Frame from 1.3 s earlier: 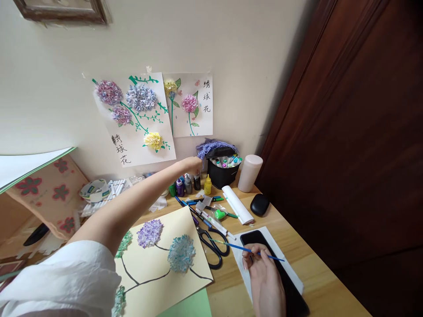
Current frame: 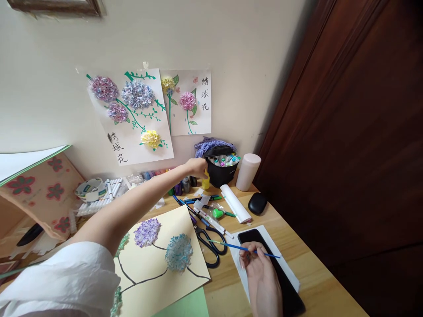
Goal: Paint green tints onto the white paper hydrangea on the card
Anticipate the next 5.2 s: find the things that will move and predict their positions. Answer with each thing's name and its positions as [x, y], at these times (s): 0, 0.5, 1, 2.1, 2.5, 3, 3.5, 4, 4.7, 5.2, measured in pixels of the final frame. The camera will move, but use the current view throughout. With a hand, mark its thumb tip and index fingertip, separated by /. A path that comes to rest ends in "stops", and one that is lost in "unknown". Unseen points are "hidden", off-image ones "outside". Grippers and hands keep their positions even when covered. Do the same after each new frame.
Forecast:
blue paintbrush: [247, 250] [245, 248] [242, 251] [235, 254] [235, 251] [234, 251] [232, 253] [202, 277] [133, 310] [136, 308]
yellow paint bottle: [206, 181] [193, 184] [185, 198] [185, 198] [191, 194] stops
left hand: [206, 178]/[205, 173] [192, 181]/[194, 177] [188, 173]/[187, 168] [183, 201]/[181, 194] [190, 189]/[188, 187] unknown
right hand: [257, 245]/[251, 252] [256, 246]/[250, 251] [251, 246]/[246, 250] [244, 249]/[242, 252] [244, 246]/[241, 249] [243, 245]/[240, 247] [241, 247]/[239, 249] [204, 276]/[204, 274] [140, 307]/[134, 310] [139, 306]/[134, 309]

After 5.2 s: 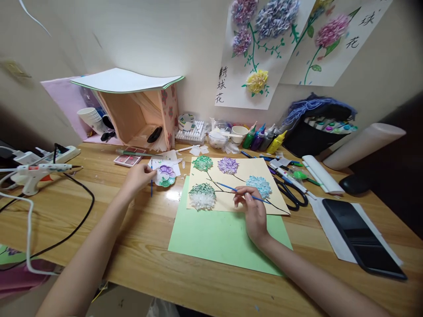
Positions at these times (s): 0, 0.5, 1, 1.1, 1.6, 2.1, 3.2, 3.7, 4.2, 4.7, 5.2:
blue paintbrush: [242, 193] [229, 204] [225, 203] [228, 202] [224, 201] [255, 192] [251, 197] [249, 197] [249, 196] [228, 186] [235, 186]
flower-shaped paint palette: [164, 176] [188, 176] [190, 178] [188, 176] [189, 177] [188, 176] [190, 178] [189, 176] [185, 173] stops
left hand: [159, 171]/[154, 177] [180, 171]/[175, 178] [181, 174]/[176, 181] [180, 174]/[175, 180] [180, 174]/[175, 180] [180, 175]/[176, 179] [183, 177]/[179, 181] [182, 176]/[177, 180] [179, 172]/[174, 178] [177, 173]/[173, 179] [175, 173]/[172, 179]
right hand: [246, 192]/[239, 194] [226, 205]/[217, 200] [223, 205]/[214, 200] [226, 205]/[216, 200] [225, 204]/[215, 203] [258, 188]/[252, 188] [247, 194]/[241, 198] [247, 195]/[240, 198] [249, 193]/[242, 197] [224, 187]/[214, 186] [232, 185]/[221, 184]

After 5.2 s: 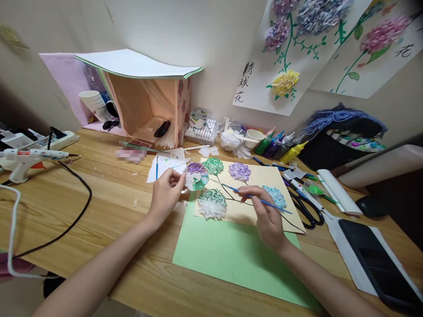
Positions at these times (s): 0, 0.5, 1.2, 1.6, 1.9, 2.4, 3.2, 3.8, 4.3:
blue paintbrush: [257, 199] [267, 210] [267, 209] [270, 211] [273, 211] [266, 207] [258, 214] [250, 213] [249, 212]
flower-shaped paint palette: [196, 176] [194, 175] [196, 177] [198, 177] [198, 178] [199, 178] [206, 183] [208, 184] [210, 185]
left hand: [186, 175]/[181, 181] [186, 174]/[181, 178] [189, 175]/[183, 179] [189, 176]/[184, 179] [189, 177]/[184, 180] [190, 177]/[185, 181] [195, 180]/[190, 185] [198, 182]/[193, 187] [199, 184]/[194, 189]
right hand: [252, 197]/[240, 194] [264, 206]/[257, 210] [263, 207]/[256, 211] [265, 208]/[258, 211] [265, 208]/[258, 210] [262, 204]/[255, 206] [257, 218]/[244, 209] [251, 217]/[236, 211] [252, 214]/[237, 209]

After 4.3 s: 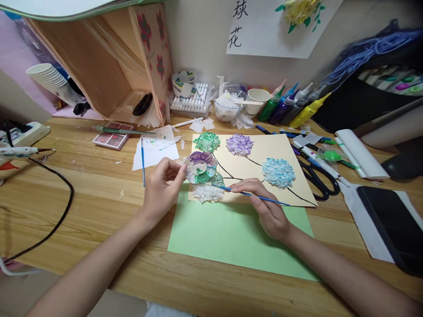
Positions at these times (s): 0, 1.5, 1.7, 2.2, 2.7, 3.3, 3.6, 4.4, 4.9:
blue paintbrush: [249, 195] [271, 178] [271, 178] [256, 192] [262, 193] [279, 186] [275, 186] [280, 189] [280, 188]
flower-shaped paint palette: [200, 167] [193, 162] [193, 161] [198, 165] [197, 165] [184, 155] stops
left hand: [186, 168]/[181, 174] [182, 161]/[174, 168] [182, 161]/[174, 168] [187, 166]/[180, 171] [186, 164]/[178, 170] [174, 155]/[166, 160] stops
right hand: [251, 196]/[233, 193] [280, 170]/[266, 177] [281, 171]/[266, 178] [256, 195]/[239, 190] [263, 194]/[246, 190] [289, 181]/[273, 189] [280, 182]/[264, 189] [286, 183]/[270, 192] [284, 182]/[268, 190]

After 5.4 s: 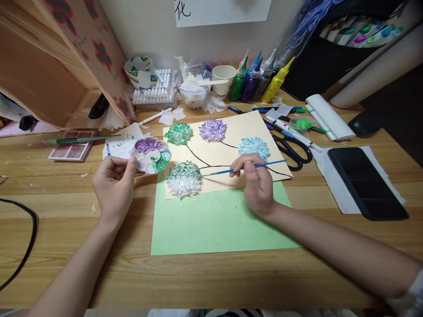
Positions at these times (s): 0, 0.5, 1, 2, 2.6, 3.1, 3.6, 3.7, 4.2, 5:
blue paintbrush: [245, 168] [240, 179] [220, 186] [254, 176] [253, 172] [250, 170] stops
flower-shaped paint palette: [151, 156] [156, 157] [162, 162] [149, 154] stops
left hand: [140, 158]/[132, 165] [142, 161]/[136, 168] [147, 168]/[142, 175] [136, 158]/[130, 166] [135, 161]/[130, 167] stops
right hand: [248, 162]/[235, 172] [240, 180]/[225, 180] [219, 190]/[202, 187] [258, 172]/[252, 181] [254, 168]/[248, 177] [250, 166]/[246, 175] [250, 163]/[246, 172] [248, 163]/[245, 172] stops

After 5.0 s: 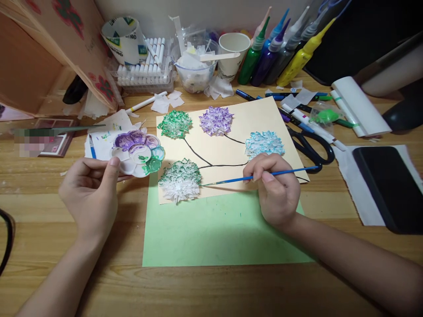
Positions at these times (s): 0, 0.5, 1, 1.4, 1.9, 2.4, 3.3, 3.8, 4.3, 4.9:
blue paintbrush: [261, 176] [259, 176] [268, 179] [264, 177] [235, 200] [233, 198] [265, 195] [261, 203] [264, 196] [258, 202]
flower-shaped paint palette: [137, 153] [138, 153] [139, 153] [142, 155] [156, 168] [153, 170] [122, 152] stops
left hand: [119, 162]/[114, 168] [119, 162]/[114, 167] [121, 162]/[114, 168] [125, 161]/[117, 170] [135, 176]/[130, 185] [134, 178]/[129, 186] [102, 160]/[94, 173] stops
right hand: [260, 171]/[254, 182] [260, 171]/[253, 183] [269, 173]/[262, 184] [263, 173]/[255, 183] [235, 202]/[220, 203] [235, 200]/[220, 203] [267, 195]/[258, 204] [262, 200]/[253, 208] [264, 195]/[254, 204] [259, 198]/[249, 206]

